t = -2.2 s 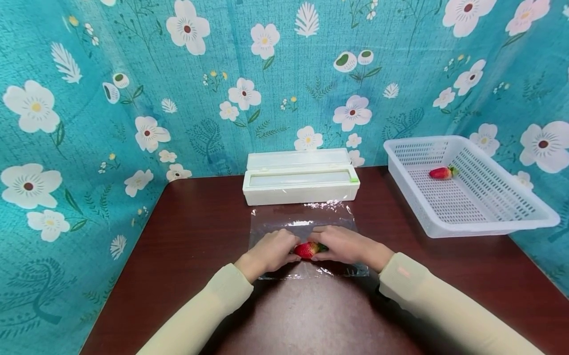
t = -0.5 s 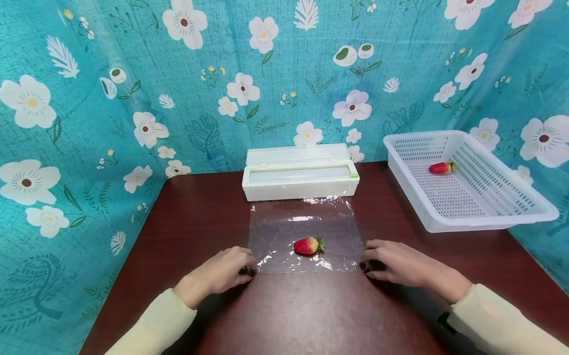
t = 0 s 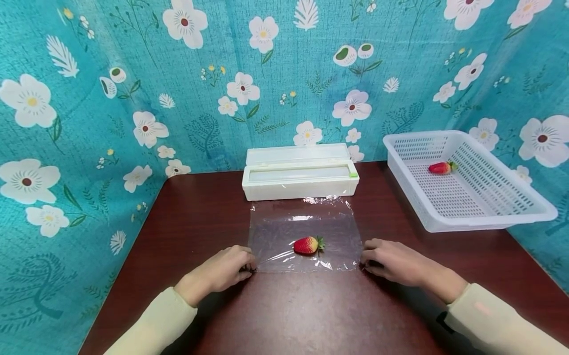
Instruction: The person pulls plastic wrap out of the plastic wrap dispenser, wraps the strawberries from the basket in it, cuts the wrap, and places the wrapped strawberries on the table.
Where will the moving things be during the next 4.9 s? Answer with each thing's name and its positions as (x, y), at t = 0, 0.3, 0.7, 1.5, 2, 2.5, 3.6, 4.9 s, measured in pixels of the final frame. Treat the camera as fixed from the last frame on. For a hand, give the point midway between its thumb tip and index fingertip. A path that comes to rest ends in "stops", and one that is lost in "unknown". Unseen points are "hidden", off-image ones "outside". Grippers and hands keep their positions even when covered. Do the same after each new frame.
left hand: (256, 273) (256, 273) (256, 271) (254, 261) (254, 254) stops
right hand: (370, 269) (371, 269) (371, 266) (371, 253) (369, 245) (364, 239) stops

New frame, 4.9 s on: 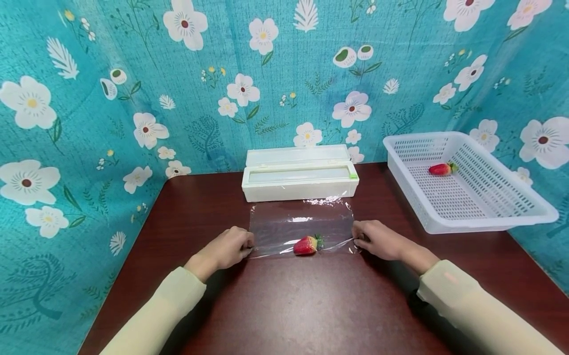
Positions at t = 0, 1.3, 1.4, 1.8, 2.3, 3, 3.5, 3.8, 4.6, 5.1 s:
red strawberry with green leaves: (307, 246) (307, 246) (306, 246) (307, 246) (307, 245) (307, 245) (306, 238) (304, 236) (302, 230) (302, 229)
left hand: (255, 251) (257, 260) (256, 259) (256, 258) (255, 256) (255, 253) (254, 245) (255, 240) (254, 230) (256, 229)
right hand: (361, 241) (361, 255) (360, 254) (360, 252) (362, 251) (363, 249) (363, 242) (364, 237) (360, 228) (359, 230)

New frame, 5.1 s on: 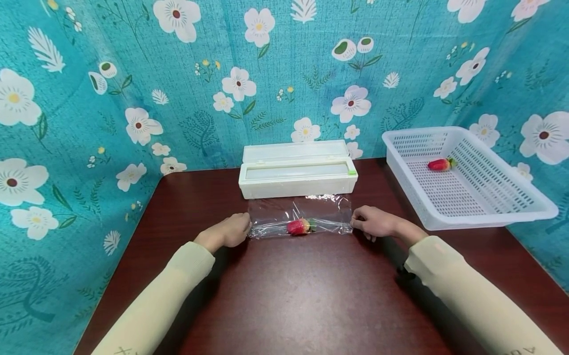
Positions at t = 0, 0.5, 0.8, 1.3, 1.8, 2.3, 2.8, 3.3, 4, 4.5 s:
left hand: (253, 227) (255, 232) (256, 233) (257, 228) (254, 229) (260, 240) stops
right hand: (358, 227) (360, 231) (360, 231) (358, 228) (363, 227) (355, 232) (351, 238) (354, 237) stops

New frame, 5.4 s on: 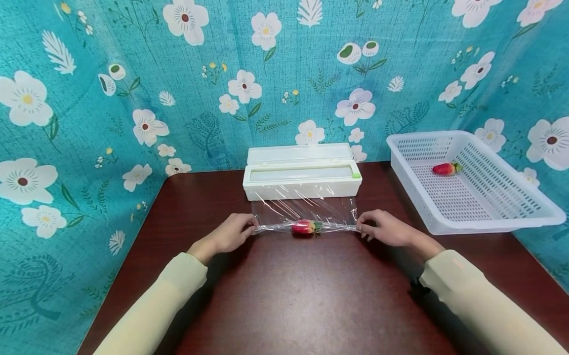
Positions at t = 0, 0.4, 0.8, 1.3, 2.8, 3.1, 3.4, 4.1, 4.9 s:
red strawberry with green leaves: (305, 228) (304, 223) (305, 219) (305, 217) (304, 210) (304, 211) (302, 214) (302, 215) (302, 210)
left hand: (260, 229) (260, 222) (262, 220) (262, 216) (262, 220) (262, 219) (259, 221) (257, 221) (261, 215)
right hand: (363, 230) (363, 222) (362, 218) (361, 216) (356, 212) (356, 214) (358, 218) (362, 218) (353, 207)

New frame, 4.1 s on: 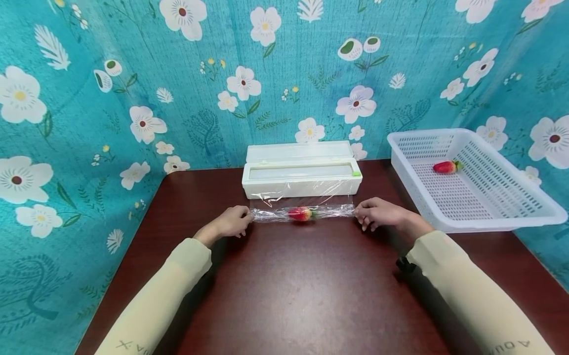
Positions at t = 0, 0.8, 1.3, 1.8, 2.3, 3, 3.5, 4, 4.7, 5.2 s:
clear plastic wrap sheet: (303, 210) (303, 207) (303, 207) (303, 208) (306, 207) (304, 207) (322, 207) stops
left hand: (256, 220) (260, 213) (261, 216) (260, 214) (272, 215) (282, 222) (281, 220) (285, 212) (290, 209) (311, 200)
right hand: (362, 217) (353, 206) (353, 212) (353, 210) (354, 203) (346, 215) (352, 216) (361, 191) (359, 176) (354, 177)

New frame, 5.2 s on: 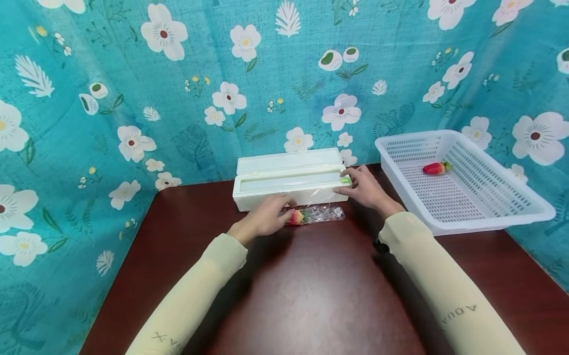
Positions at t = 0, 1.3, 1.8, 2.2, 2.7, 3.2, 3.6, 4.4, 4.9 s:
small green slide cutter: (345, 180) (349, 181) (347, 182) (347, 183) hidden hidden hidden (324, 186) (304, 187)
left hand: (301, 209) (354, 180) (353, 184) (354, 185) (351, 185) (347, 185) (348, 185) (329, 188) (310, 189)

